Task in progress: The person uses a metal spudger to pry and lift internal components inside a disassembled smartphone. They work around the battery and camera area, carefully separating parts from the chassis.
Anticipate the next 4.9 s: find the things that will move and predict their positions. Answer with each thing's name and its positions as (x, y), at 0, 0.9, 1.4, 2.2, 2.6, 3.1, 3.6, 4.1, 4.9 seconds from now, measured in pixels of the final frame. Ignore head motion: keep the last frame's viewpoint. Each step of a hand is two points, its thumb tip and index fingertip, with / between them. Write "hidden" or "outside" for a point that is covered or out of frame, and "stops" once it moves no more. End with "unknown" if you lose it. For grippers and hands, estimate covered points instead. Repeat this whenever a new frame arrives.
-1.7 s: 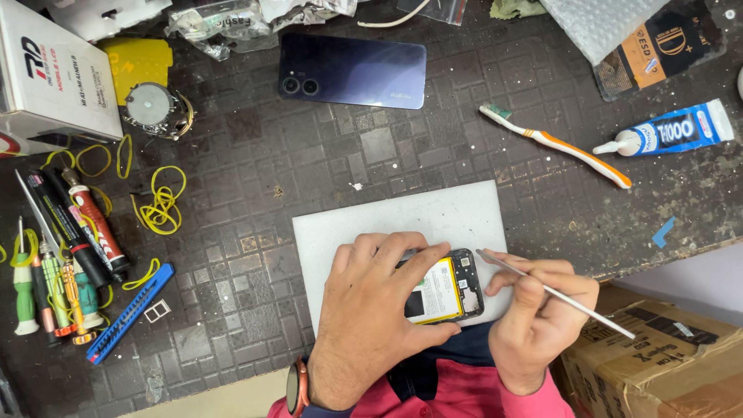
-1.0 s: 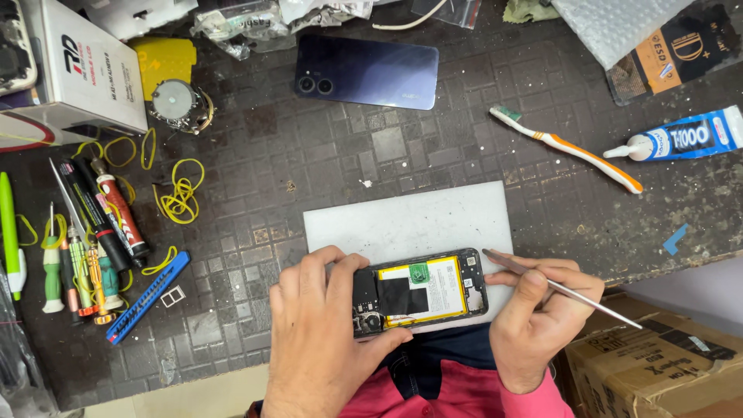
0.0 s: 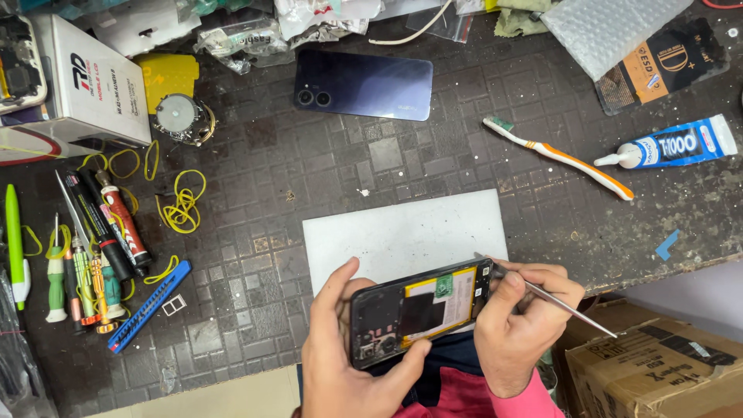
opened smartphone with exposed battery: (423, 309) (388, 264) (403, 276) (397, 264) stops
metal tweezers used as a spudger: (547, 296) (586, 301) (542, 269) (551, 253) (555, 298) (538, 377) (512, 370) (485, 376) (471, 353)
left hand: (422, 342)/(358, 265) (406, 292)/(379, 236) (417, 281)/(394, 260) (415, 269)/(389, 253) (413, 267)/(389, 248) (409, 266)/(384, 247) (413, 267)/(386, 251) (418, 266)/(380, 254) (416, 269)/(378, 258)
right hand: (512, 271)/(530, 275) (568, 279)/(558, 270) (520, 259)/(516, 260) (518, 260)/(510, 235) (545, 315)/(549, 298) (525, 371)/(543, 360) (489, 348)/(506, 348) (469, 350)/(482, 349) (455, 312)/(464, 319)

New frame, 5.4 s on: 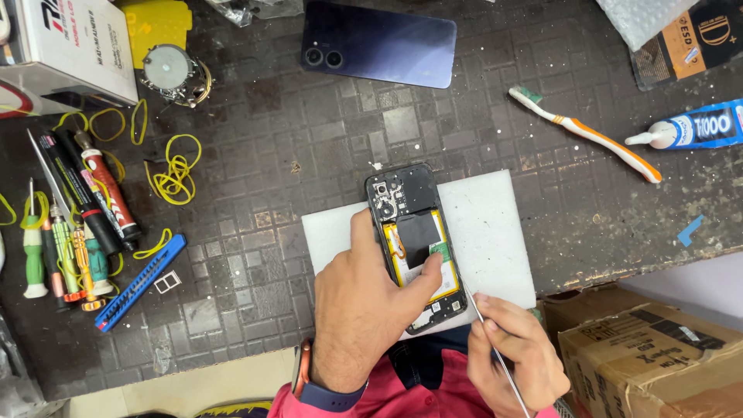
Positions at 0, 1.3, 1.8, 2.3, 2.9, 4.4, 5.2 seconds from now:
metal tweezers used as a spudger: (499, 355) (493, 336) (553, 334) (595, 327) (535, 307) (506, 305) (498, 302)
right hand: (478, 309)/(492, 322) (459, 274)/(478, 284) (525, 305)/(536, 278) (537, 337)/(593, 302) (546, 312)/(537, 309) (479, 282)/(490, 282) (475, 286)/(487, 286)

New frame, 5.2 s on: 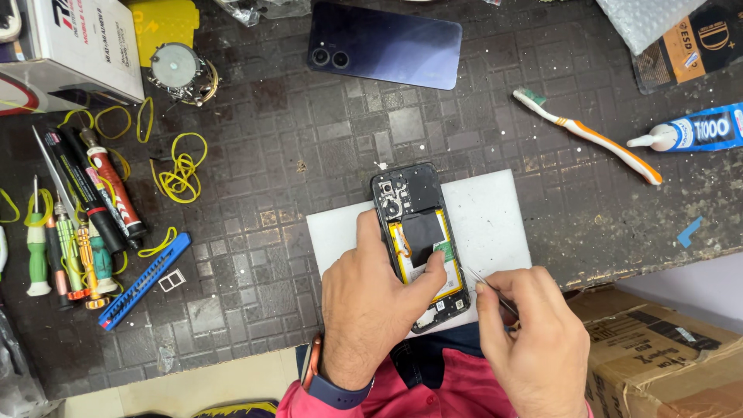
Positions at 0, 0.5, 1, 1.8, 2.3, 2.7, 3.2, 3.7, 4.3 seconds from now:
metal tweezers used as a spudger: (505, 302) (503, 301) (499, 299) (511, 287) (504, 306) (504, 307) (497, 298) (512, 303) (572, 333)
right hand: (481, 287)/(494, 286) (477, 282)/(488, 284) (473, 278)/(484, 280) (482, 262)/(491, 264) (480, 287)/(488, 277) (477, 285)/(486, 278) (473, 273)/(481, 267) (486, 279)/(496, 278) (594, 344)/(606, 329)

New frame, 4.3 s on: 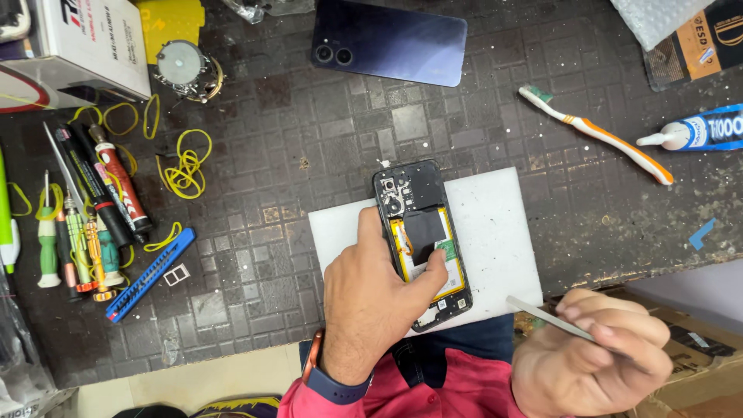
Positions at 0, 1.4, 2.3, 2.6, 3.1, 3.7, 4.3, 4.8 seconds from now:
metal tweezers used as a spudger: (575, 331) (512, 350) (549, 318) (492, 293) (472, 282) (477, 270) (484, 271) (571, 307)
right hand: (597, 342)/(610, 327) (499, 326)/(511, 323) (516, 304)/(514, 295) (467, 297)/(473, 275) (464, 284)/(482, 288) (468, 280)/(487, 279) (473, 285)/(488, 280) (566, 310)/(550, 332)

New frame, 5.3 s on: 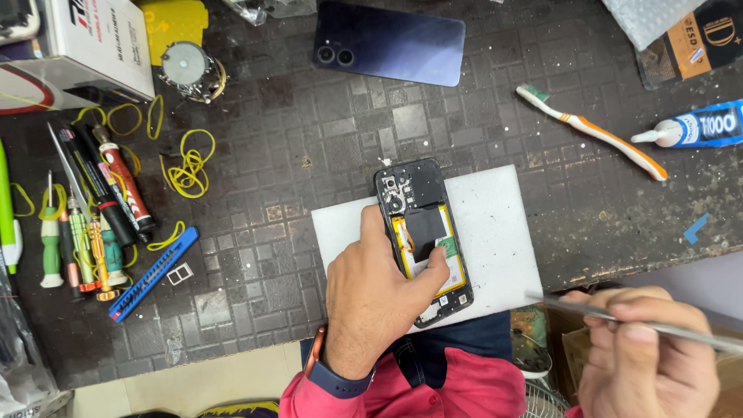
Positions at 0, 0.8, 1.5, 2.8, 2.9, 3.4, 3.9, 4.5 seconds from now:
metal tweezers used as a spudger: (639, 324) (618, 289) (582, 309) (514, 328) (504, 331) (495, 329) (493, 321) (515, 327)
right hand: (639, 317)/(620, 320) (627, 312)/(602, 288) (545, 300)/(558, 290) (483, 292)/(503, 305) (478, 292)/(497, 306) (466, 289)/(481, 298) (463, 274)/(480, 285) (478, 289)/(500, 297)

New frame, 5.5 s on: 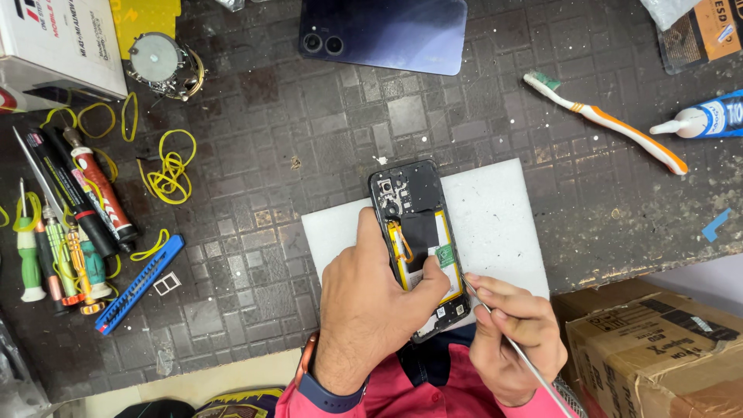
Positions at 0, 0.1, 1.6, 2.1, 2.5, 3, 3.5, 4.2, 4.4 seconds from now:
metal tweezers used as a spudger: (521, 352) (525, 350) (511, 340) (527, 332) (520, 328) (545, 319) (549, 333) (525, 347) (513, 346)
left hand: (434, 260)/(395, 232) (434, 261)/(395, 233) (434, 260)/(393, 234) (435, 260)/(395, 231) (436, 262)/(396, 232) (437, 263)/(395, 231) (444, 266)/(398, 237) (422, 242)/(371, 184) (429, 244)/(376, 176)
right hand: (482, 299)/(504, 316) (483, 298)/(508, 312) (467, 278)/(488, 297) (473, 280)/(495, 293) (467, 269)/(486, 283) (487, 273)/(500, 260) (497, 297)/(513, 286) (490, 306)/(501, 302) (471, 295)/(490, 301)

